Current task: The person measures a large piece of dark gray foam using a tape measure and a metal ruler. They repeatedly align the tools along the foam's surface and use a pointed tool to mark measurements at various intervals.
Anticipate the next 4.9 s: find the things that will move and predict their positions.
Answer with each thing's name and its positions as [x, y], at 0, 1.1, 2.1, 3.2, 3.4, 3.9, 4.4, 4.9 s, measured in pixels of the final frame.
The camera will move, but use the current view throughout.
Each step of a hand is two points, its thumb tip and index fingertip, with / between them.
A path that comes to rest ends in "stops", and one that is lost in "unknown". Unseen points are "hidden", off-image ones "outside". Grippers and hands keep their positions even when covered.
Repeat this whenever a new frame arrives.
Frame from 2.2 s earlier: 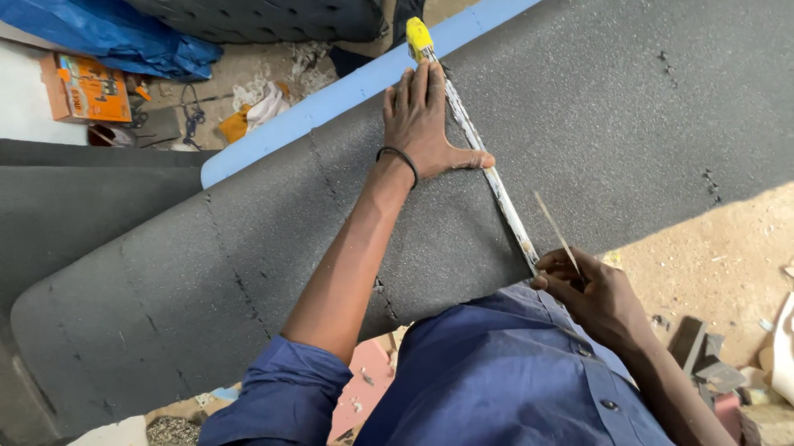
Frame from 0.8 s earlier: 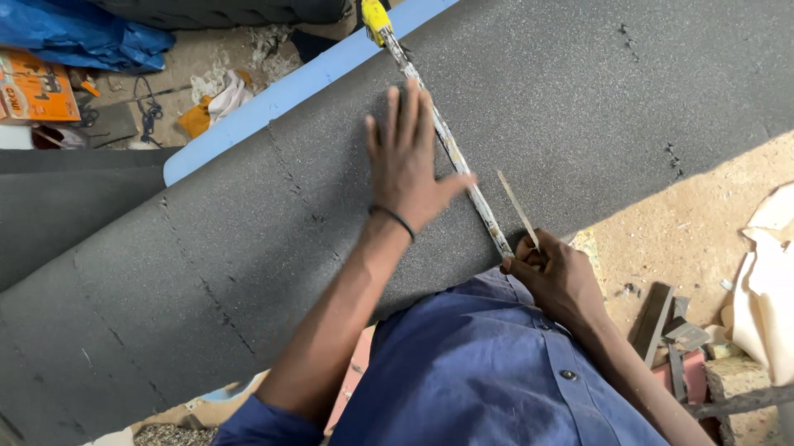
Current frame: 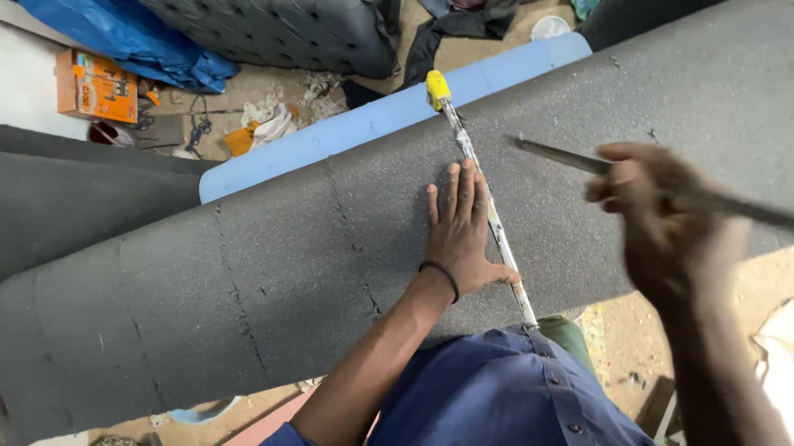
yellow tape measure: [481, 192] [484, 194] [482, 192] [487, 189] [486, 188] [524, 166] [671, 145] [649, 141]
thin metal hacksaw blade: [658, 186] [559, 259] [613, 406] [577, 345] [573, 334] [680, 329] outside outside
left hand: [519, 282]/[480, 174] [519, 284]/[481, 176] [516, 284]/[478, 175] [515, 208]/[483, 177] [460, 119]/[434, 105] [471, 66]/[465, 67] [600, 24]/[584, 45] [575, 38]/[542, 50]
right hand: [621, 161]/[597, 155] [540, 244]/[522, 221] outside/[608, 405] [524, 333]/[539, 308] [534, 329]/[546, 315] [597, 306]/[604, 330] [784, 276]/[769, 296] [783, 254]/outside

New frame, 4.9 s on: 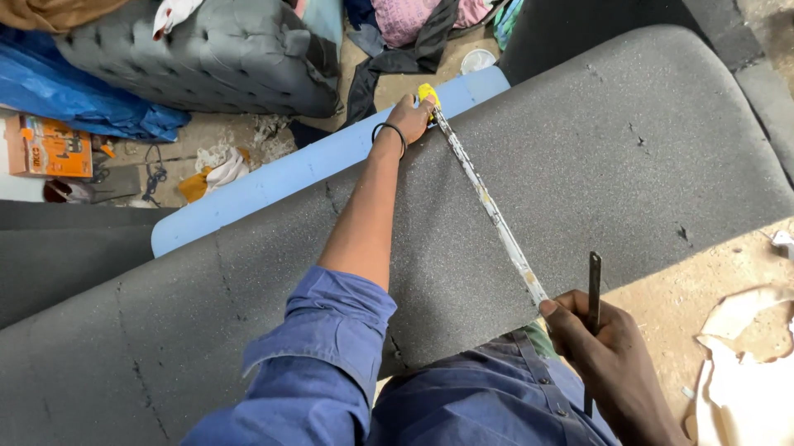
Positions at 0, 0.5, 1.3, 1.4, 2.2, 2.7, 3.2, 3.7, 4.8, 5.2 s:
thin metal hacksaw blade: [592, 332] [603, 321] [582, 314] [578, 313] [571, 316] [568, 312] [559, 307] [609, 145] [507, 135] [502, 127]
left hand: [432, 95]/[417, 102] [427, 97]/[416, 106] [467, 140]/[441, 108] [468, 144]/[440, 109] [468, 151]/[440, 111] [470, 150]/[443, 112] [506, 238]/[451, 140] stops
right hand: [546, 305]/[559, 342] [555, 291]/[566, 327] [541, 298]/[553, 331] [538, 298]/[549, 329] [530, 305]/[534, 330] [528, 299]/[534, 331] [527, 304]/[544, 346] [652, 110]/[585, 139] [467, 130]/[459, 125] [463, 124]/[455, 120]

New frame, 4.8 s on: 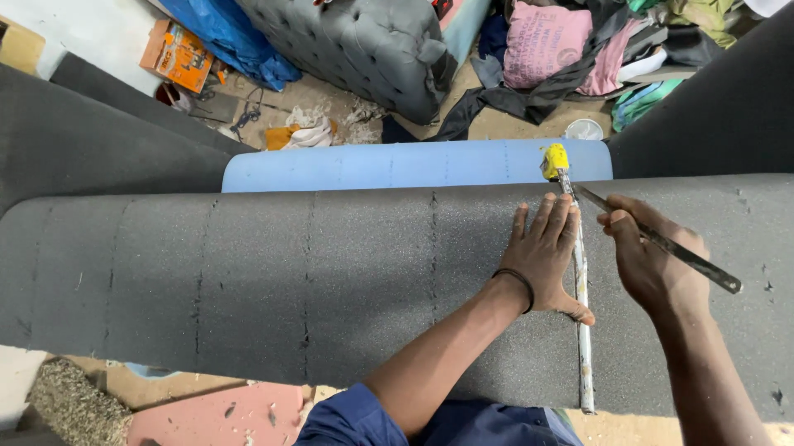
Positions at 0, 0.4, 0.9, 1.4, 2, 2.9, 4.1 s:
yellow tape measure: [579, 266] [581, 269] [580, 268] [578, 267] [574, 264] [577, 268] [597, 279]
thin metal hacksaw blade: [658, 238] [655, 228] [655, 213] [662, 286] outside outside [675, 440]
left hand: [592, 326]/[575, 206] [593, 328]/[576, 207] [591, 324]/[576, 207] [589, 330]/[574, 210] [584, 321]/[572, 209] [585, 322]/[575, 208] [578, 176]/[529, 150]
right hand: [620, 217]/[606, 206] [616, 209]/[602, 199] [616, 199]/[599, 194] [628, 254]/[611, 234] [649, 417]/[632, 383] outside [621, 418]/[636, 422]

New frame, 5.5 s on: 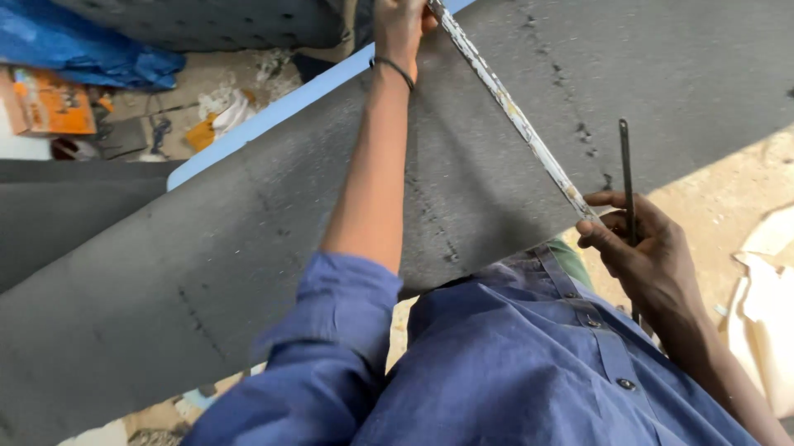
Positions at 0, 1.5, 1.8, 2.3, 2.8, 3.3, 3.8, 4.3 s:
yellow tape measure: [506, 104] outside outside outside outside outside outside outside
thin metal hacksaw blade: [630, 221] outside outside outside outside outside outside outside
right hand: [579, 224]/[583, 203] outside outside outside outside outside outside outside

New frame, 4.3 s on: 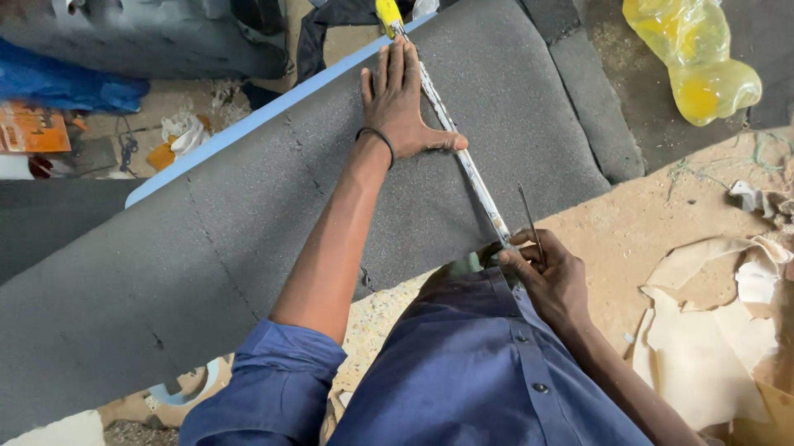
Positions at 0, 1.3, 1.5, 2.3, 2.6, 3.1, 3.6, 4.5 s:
thin metal hacksaw blade: [536, 238] [647, 127] [605, 45] [460, 58] [510, 149] [570, 301] [632, 357] [520, 233]
left hand: [468, 144]/[412, 46] [484, 186]/[423, 78] [482, 186]/[425, 80] [481, 187]/[424, 79] [480, 186]/[424, 80] [479, 185]/[423, 80] [478, 185]/[420, 81] [474, 146]/[425, 92]
right hand: [501, 253]/[512, 246] [621, 126]/[578, 136] [575, 32]/[558, 39] [444, 60]/[428, 53] [501, 144]/[482, 131] [562, 292]/[542, 279] [602, 337]/[590, 331] [486, 243]/[491, 256]

